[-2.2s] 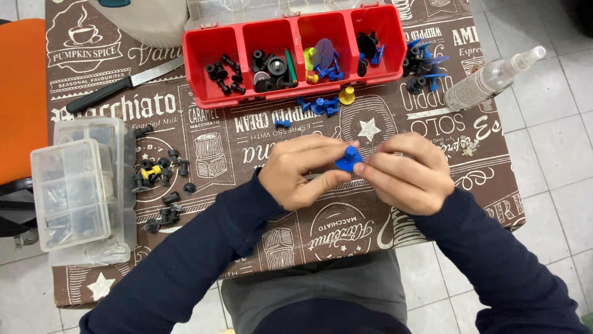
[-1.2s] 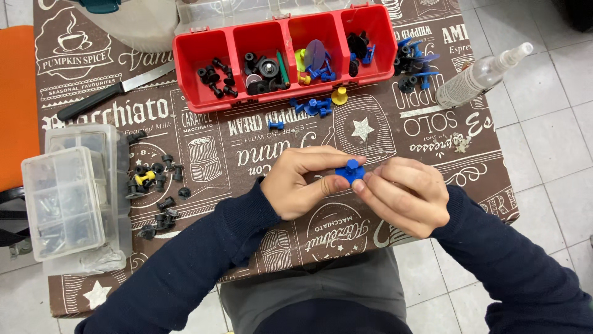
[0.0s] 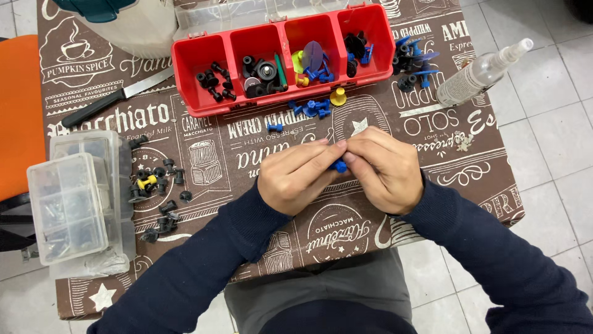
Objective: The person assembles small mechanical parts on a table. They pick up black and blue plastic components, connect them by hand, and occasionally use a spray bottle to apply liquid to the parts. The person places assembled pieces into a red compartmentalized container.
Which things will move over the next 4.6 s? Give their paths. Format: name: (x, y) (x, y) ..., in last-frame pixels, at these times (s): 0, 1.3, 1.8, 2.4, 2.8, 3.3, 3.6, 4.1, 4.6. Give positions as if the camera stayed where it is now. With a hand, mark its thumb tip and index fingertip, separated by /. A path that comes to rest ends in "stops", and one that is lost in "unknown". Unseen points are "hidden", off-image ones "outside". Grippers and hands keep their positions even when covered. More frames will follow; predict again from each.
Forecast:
blue round plastic tab: (339, 164) (334, 160) (330, 165) (335, 160) (333, 151) (332, 156) (330, 155) (332, 153) (329, 159)
left hand: (340, 165)/(345, 147) (331, 157)/(337, 145) (333, 167)/(338, 149) (332, 165)/(339, 143) (320, 156)/(336, 135) (317, 159)/(336, 143) (316, 153)/(333, 141) (318, 152)/(333, 138) (318, 158)/(335, 145)
right hand: (349, 150)/(338, 155) (345, 147)/(342, 151) (339, 144)/(339, 155) (339, 145)/(344, 148) (342, 138)/(343, 147) (337, 146)/(342, 151) (336, 150)/(339, 156) (337, 150)/(344, 155) (332, 151)/(334, 152)

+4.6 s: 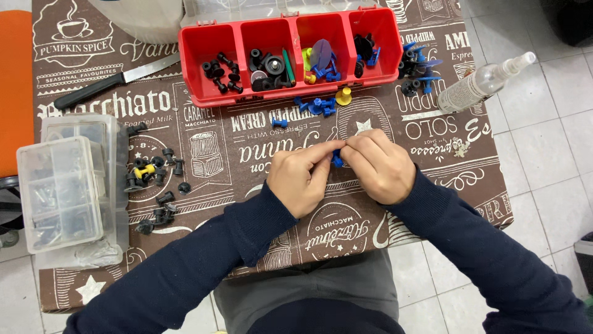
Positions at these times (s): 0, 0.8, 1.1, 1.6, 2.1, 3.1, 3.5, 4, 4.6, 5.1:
blue round plastic tab: (337, 158) (338, 151) (341, 154) (327, 135) (336, 146) (353, 160) (347, 160) (340, 170) (334, 169) (343, 148)
left hand: (325, 156)/(344, 144) (324, 149)/(343, 138) (327, 153)/(348, 142) (321, 133)/(334, 116) (331, 146)/(342, 131) (349, 165)/(352, 151) (348, 157)/(351, 147) (354, 180)/(355, 158) (348, 156)/(343, 149) (331, 137)/(343, 146)
right hand: (342, 150)/(342, 151) (352, 154)/(349, 155) (357, 156)/(350, 152) (373, 141)/(370, 143) (458, 151)/(458, 146) (382, 130)/(370, 163) (358, 150)/(360, 169) (351, 167)/(350, 166) (328, 191)/(339, 172) (343, 157)/(349, 151)

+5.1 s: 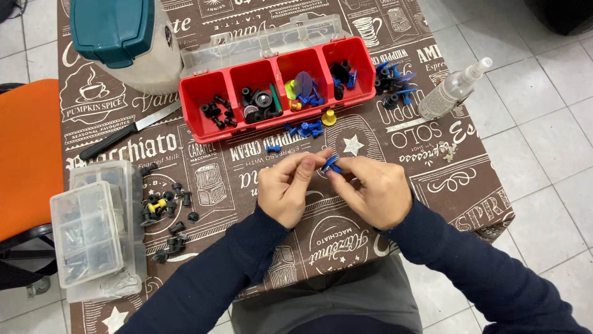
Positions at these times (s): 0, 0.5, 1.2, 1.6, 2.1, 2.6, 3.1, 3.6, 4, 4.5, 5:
blue round plastic tab: (331, 164) (332, 163) (351, 80) (356, 86) stops
small black round plastic tab: (390, 102) (390, 102) (392, 102) (394, 102) (372, 131) (345, 171) (345, 168) (334, 180) stops
left hand: (312, 155)/(326, 162) (321, 169)/(324, 164) (312, 171)/(311, 205) (314, 183)/(319, 202) (341, 174)/(336, 183) (340, 172)/(340, 156) (331, 168)/(335, 163) (325, 169)/(326, 170) (323, 172)/(324, 174) (325, 169)/(326, 169) (322, 172)/(324, 174)
right hand: (330, 172)/(335, 166) (340, 170)/(334, 169) (356, 81)/(361, 71) (401, 105)/(399, 89) (379, 122)/(374, 117) (353, 161)/(340, 162) (352, 157)/(344, 154) (341, 174)/(336, 170) stops

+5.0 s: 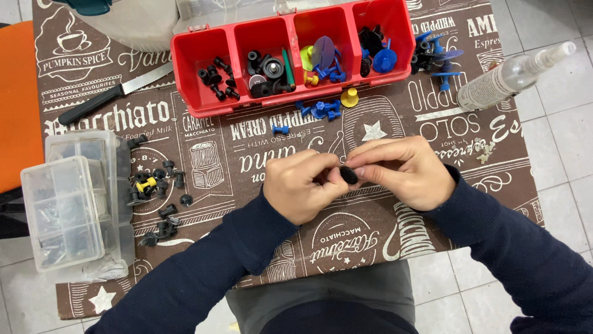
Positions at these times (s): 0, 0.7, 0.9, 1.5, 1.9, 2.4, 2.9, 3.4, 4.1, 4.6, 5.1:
small black round plastic tab: (348, 174) (349, 173) (349, 172) (354, 170) (354, 174) (359, 170) (380, 153) (402, 38) hidden hidden hidden
black oblong plastic tab: hidden hidden hidden hidden hidden hidden hidden hidden (420, 61) (373, 183) (385, 111)
left hand: (334, 167)/(336, 169) (338, 164)/(340, 167) (334, 161)/(338, 164) (348, 163)/(346, 162) (344, 165)/(345, 168) (346, 168)/(350, 167) (332, 164)/(330, 167) (346, 159)/(339, 162) (350, 173)/(350, 164) (367, 196)/(369, 163) (338, 167)/(348, 160)
right hand: (359, 169)/(351, 164) (359, 172)/(349, 166) (359, 166)/(350, 162) (362, 166)/(353, 160) (360, 170)/(353, 163) (366, 169)/(357, 163) (381, 155)/(375, 148) (390, 38)/(393, 30) (412, 79)/(418, 46) (383, 175)/(368, 168) (398, 109)/(395, 95)

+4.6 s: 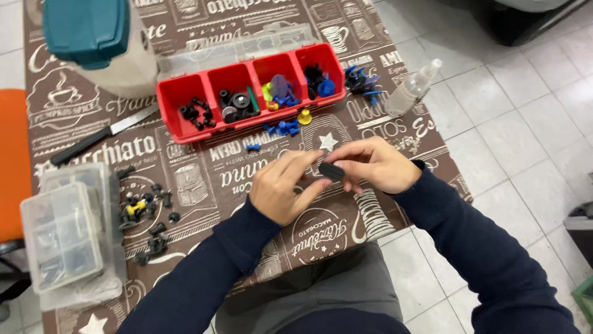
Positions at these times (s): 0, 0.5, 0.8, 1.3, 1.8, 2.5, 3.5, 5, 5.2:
black oblong plastic tab: (331, 172) (330, 117) (321, 79) hidden hidden hidden hidden hidden hidden
large black round plastic tab: hidden hidden hidden hidden (363, 93) (345, 106) (319, 179) (310, 165) (309, 164)
clear spray bottle: (410, 90) (410, 90) (410, 90) (410, 90) (410, 90) (410, 90) (410, 90) (334, 177) (334, 176)
left hand: (327, 179)/(323, 153) (303, 165)/(310, 159) (307, 175)/(313, 171) (316, 180)/(316, 178) (315, 181)/(317, 178) (321, 177)/(319, 165) (318, 180)/(325, 174) (307, 167)/(313, 164) (306, 168)/(314, 164)
right hand: (338, 167)/(326, 164) (339, 115)/(334, 105) (328, 80)/(327, 69) (318, 59)/(319, 45) (368, 106)/(365, 82) (357, 111)/(349, 112) (328, 184)/(324, 188) (327, 191)/(313, 155) (324, 191)/(311, 155)

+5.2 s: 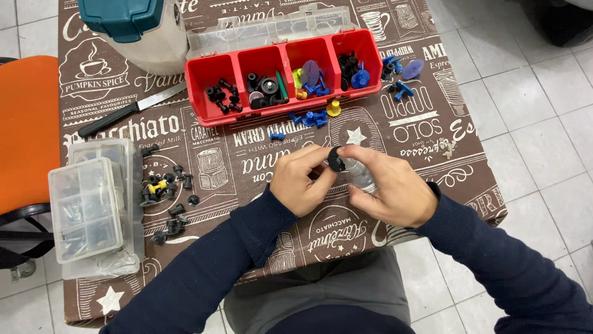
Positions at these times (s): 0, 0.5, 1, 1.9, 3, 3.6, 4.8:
clear spray bottle: (359, 173) (359, 174) (361, 177) (360, 177) (365, 172) (370, 170) (454, 83)
right hand: (349, 187)/(340, 149) (351, 190)/(340, 151) (354, 195)/(342, 156) (351, 194)/(340, 155) (360, 192)/(347, 149) (363, 191)/(348, 145) (428, 81)/(506, 29)

